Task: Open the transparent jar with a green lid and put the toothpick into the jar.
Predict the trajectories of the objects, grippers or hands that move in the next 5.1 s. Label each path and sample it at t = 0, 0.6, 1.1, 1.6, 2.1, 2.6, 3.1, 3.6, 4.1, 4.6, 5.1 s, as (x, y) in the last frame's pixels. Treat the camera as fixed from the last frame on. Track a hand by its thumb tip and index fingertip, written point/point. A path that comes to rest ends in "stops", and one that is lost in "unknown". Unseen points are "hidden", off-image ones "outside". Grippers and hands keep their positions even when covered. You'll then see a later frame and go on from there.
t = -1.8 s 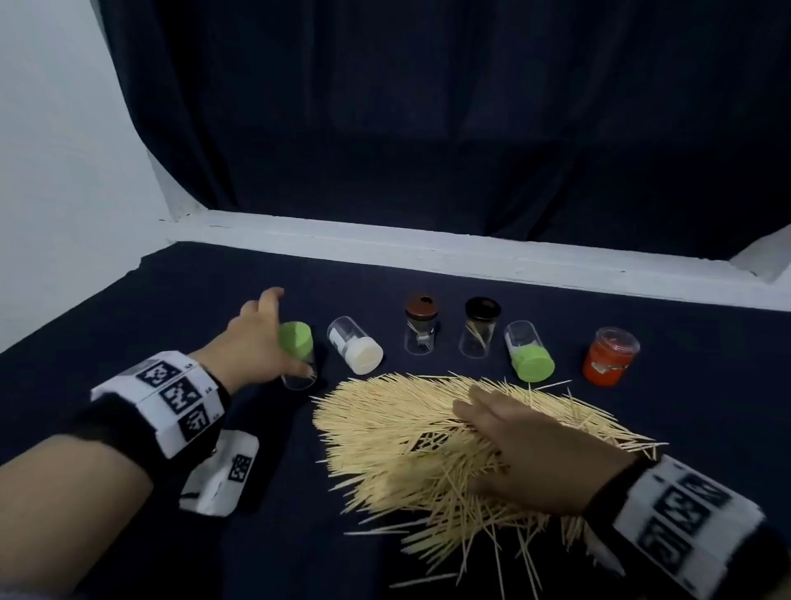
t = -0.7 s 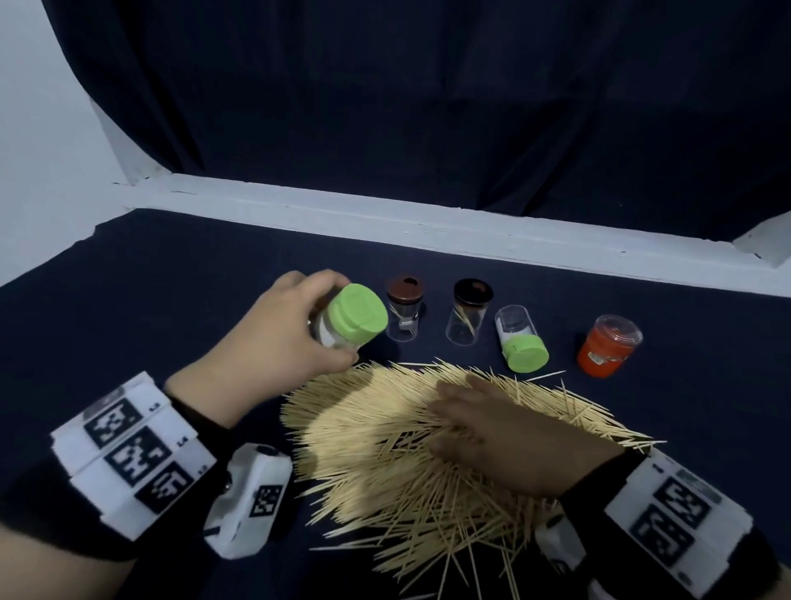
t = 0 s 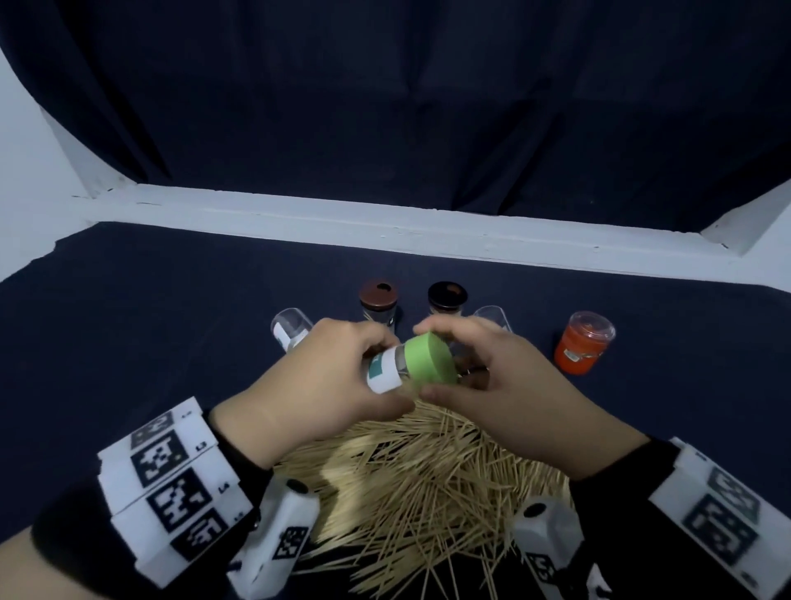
transparent jar with white and teal label: (388, 369) (440, 342) (459, 338) (430, 344) (415, 356) (422, 372) (417, 377) (434, 386) (437, 376) (445, 372) (461, 368)
round green lid: (430, 361) (629, 339) (709, 446) (716, 454) stops
bunch of toothpicks: hidden hidden hidden hidden hidden (537, 435) (539, 392) (470, 374) (461, 385) (470, 373) (482, 377)
left hand: (422, 403)/(412, 359) (469, 379)/(441, 335) (488, 375)/(464, 329) (463, 381)/(433, 338) (445, 390)/(421, 347) (448, 404)/(426, 367) (440, 409)/(425, 369) (457, 417)/(443, 374) (464, 407)/(449, 366) (478, 406)/(451, 362) (489, 406)/(478, 354)
right hand: (416, 388)/(406, 328) (602, 365)/(612, 299) (695, 477)/(697, 418) (541, 451)/(620, 460) (508, 450)/(561, 472) (534, 445)/(544, 463) (543, 405)/(554, 414) (516, 364)/(487, 360) (479, 363)/(456, 355) (493, 354)/(454, 325) (484, 358)/(479, 347)

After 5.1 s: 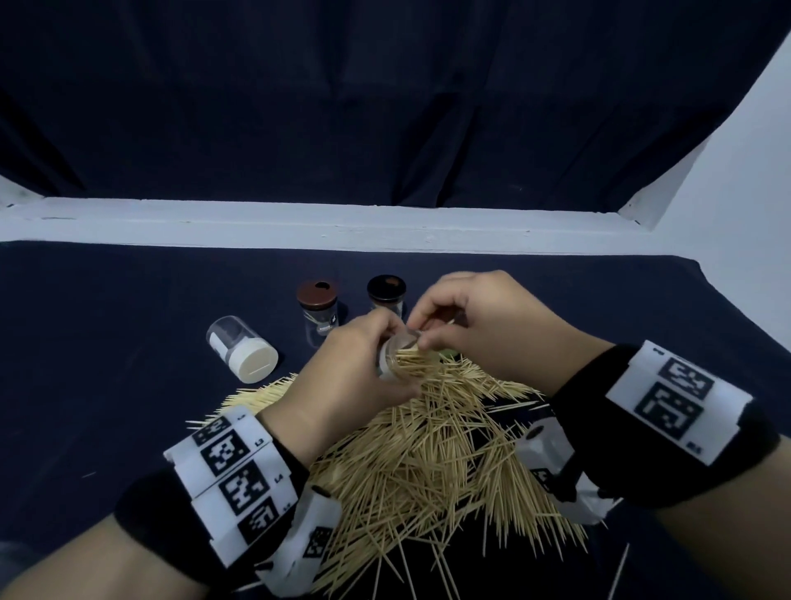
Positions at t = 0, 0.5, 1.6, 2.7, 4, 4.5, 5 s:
transparent jar with white and teal label: (397, 356) (419, 366) (433, 370) (412, 367) (392, 381) (370, 378) (380, 376)
bunch of toothpicks: (415, 362) (436, 374) (449, 376) (426, 372) (405, 387) (384, 378) hidden
bunch of toothpicks: hidden hidden (524, 478) (517, 469) (524, 425) (426, 370) (397, 373)
left hand: (427, 390)/(412, 341) (449, 403)/(435, 350) (460, 412)/(443, 357) (437, 408)/(418, 355) (417, 420)/(397, 370) (398, 412)/(384, 363) (401, 413)/(396, 363)
right hand: (414, 343)/(408, 333) (440, 360)/(437, 350) (596, 443)/(600, 433) (486, 507)/(559, 433) (537, 454)/(538, 459) (500, 398)/(513, 437) (420, 358)/(416, 353)

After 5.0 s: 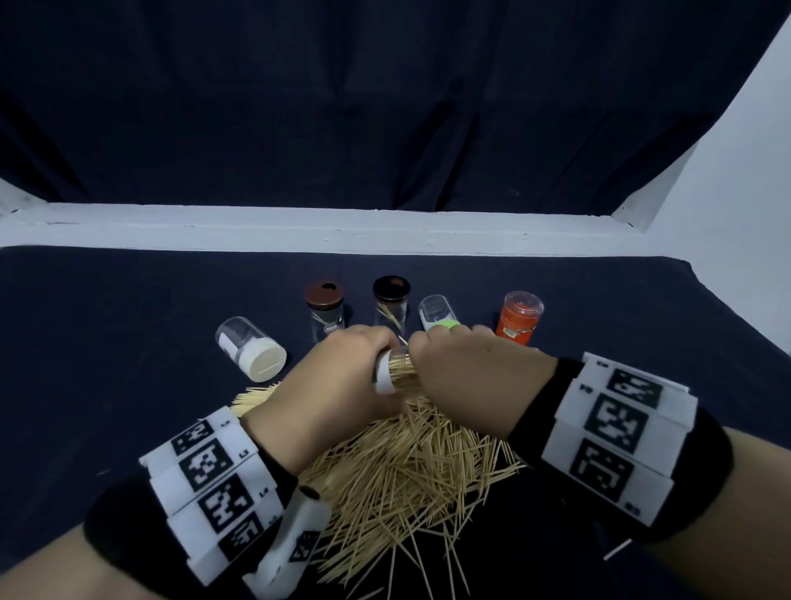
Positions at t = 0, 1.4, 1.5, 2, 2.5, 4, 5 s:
transparent jar with white and teal label: (389, 371) (376, 350) (375, 350) (385, 348) (377, 330) (370, 311) (384, 312)
bunch of toothpicks: (405, 369) (399, 346) (394, 344) (402, 343) (388, 332) (373, 312) (391, 319)
left hand: (411, 406)/(405, 359) (413, 384)/(392, 338) (410, 384)/(389, 336) (415, 381)/(399, 333) (403, 361)/(389, 309) (399, 344)/(386, 285) (412, 339)/(395, 283)
right hand: (429, 353)/(423, 348) (412, 326)/(400, 317) (408, 354)/(405, 306) (417, 324)/(409, 317) (402, 337)/(393, 320) (411, 354)/(375, 328) (413, 313)/(397, 307)

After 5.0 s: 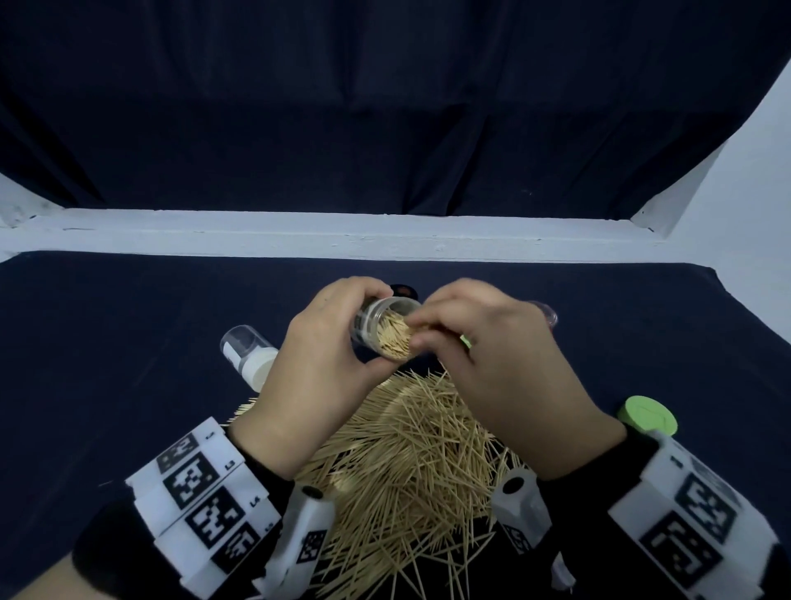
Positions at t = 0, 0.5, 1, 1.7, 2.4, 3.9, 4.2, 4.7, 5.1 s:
transparent jar with white and teal label: (387, 328) (388, 327) (404, 326) (428, 347) (423, 350) (404, 358) (414, 361) (408, 361) (402, 362)
bunch of toothpicks: (394, 334) (398, 335) (415, 336) (439, 360) (435, 364) (416, 370) (426, 373) (421, 375) (414, 375)
left hand: (416, 356)/(398, 297) (418, 355)/(400, 296) (429, 360)/(414, 300) (449, 385)/(437, 324) (446, 389)/(431, 325) (426, 393)/(413, 334) (438, 395)/(425, 337) (432, 398)/(419, 338) (427, 397)/(414, 338)
right hand: (416, 331)/(399, 323) (433, 325)/(414, 324) (438, 317)/(427, 313) outside/(634, 536) (553, 542)/(593, 517) (576, 412)/(531, 366) (562, 416)/(518, 371) (517, 405)/(540, 413) (495, 420)/(509, 396)

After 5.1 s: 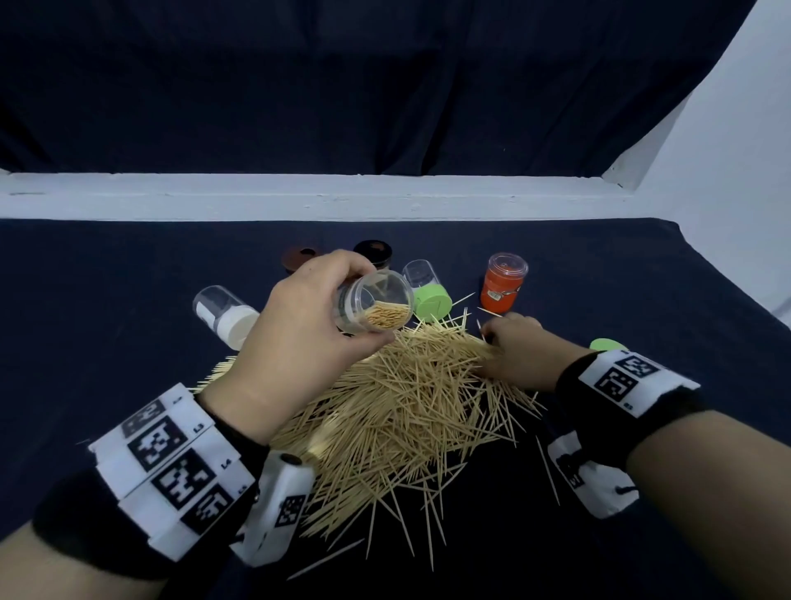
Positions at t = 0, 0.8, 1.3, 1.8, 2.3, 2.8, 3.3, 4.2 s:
transparent jar with white and teal label: (373, 303) (374, 314) (357, 310) (353, 311) (352, 308) (365, 308) (379, 313) (375, 285)
bunch of toothpicks: (386, 315) (384, 325) (365, 322) hidden hidden hidden hidden hidden
bunch of toothpicks: (470, 353) (461, 346) (428, 295) (388, 308) (385, 307) (385, 309) (395, 311) (385, 288)
left hand: (399, 337)/(384, 279) (398, 349)/(381, 298) (375, 344)/(360, 297) (371, 346)/(366, 293) (381, 338)/(364, 291) (397, 341)/(377, 296) (415, 344)/(403, 284) (396, 313)/(385, 257)
right hand: (468, 365)/(482, 344) (488, 359)/(481, 350) (450, 316)/(457, 319) (432, 312)/(420, 311) (391, 321)/(374, 265) (387, 238)/(377, 262) (358, 252)/(346, 246) (398, 279)/(406, 269)

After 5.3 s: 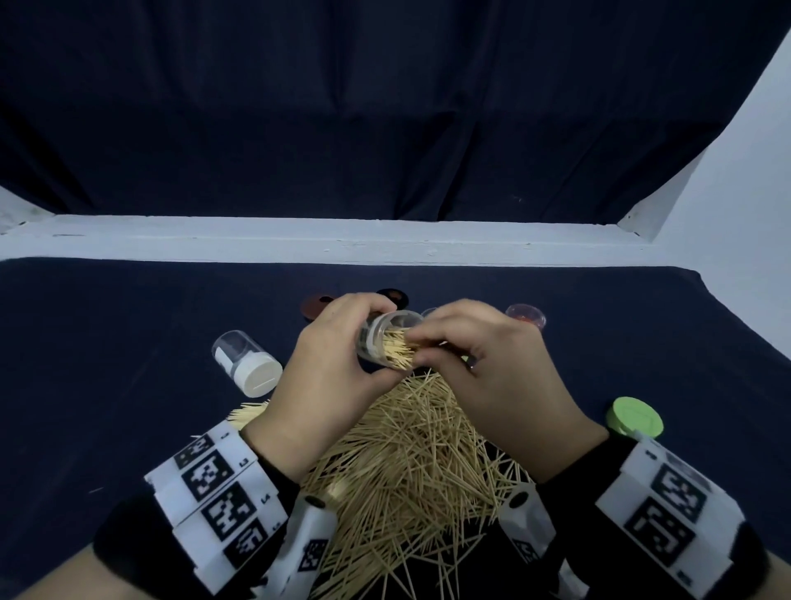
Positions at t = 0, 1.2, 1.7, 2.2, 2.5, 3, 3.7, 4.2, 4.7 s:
transparent jar with white and teal label: (391, 339) (486, 376) (484, 370) (481, 367) (487, 369) (446, 371) (387, 368) stops
bunch of toothpicks: (398, 346) (501, 385) (495, 376) (495, 376) (499, 376) (457, 380) (398, 376) stops
left hand: (416, 367)/(404, 313) (507, 412)/(497, 356) (510, 404)/(503, 348) (504, 405)/(499, 343) (506, 404)/(497, 344) (467, 407)/(456, 349) (411, 407)/(396, 345) (404, 409)/(392, 351) (407, 408)/(394, 351)
right hand: (419, 347)/(404, 335) (530, 372)/(523, 362) (501, 389)/(493, 377) (524, 377)/(507, 356) (540, 372)/(516, 343) (550, 543)/(588, 482) (470, 464)/(523, 419) (469, 459)/(496, 431) (477, 463)/(512, 409)

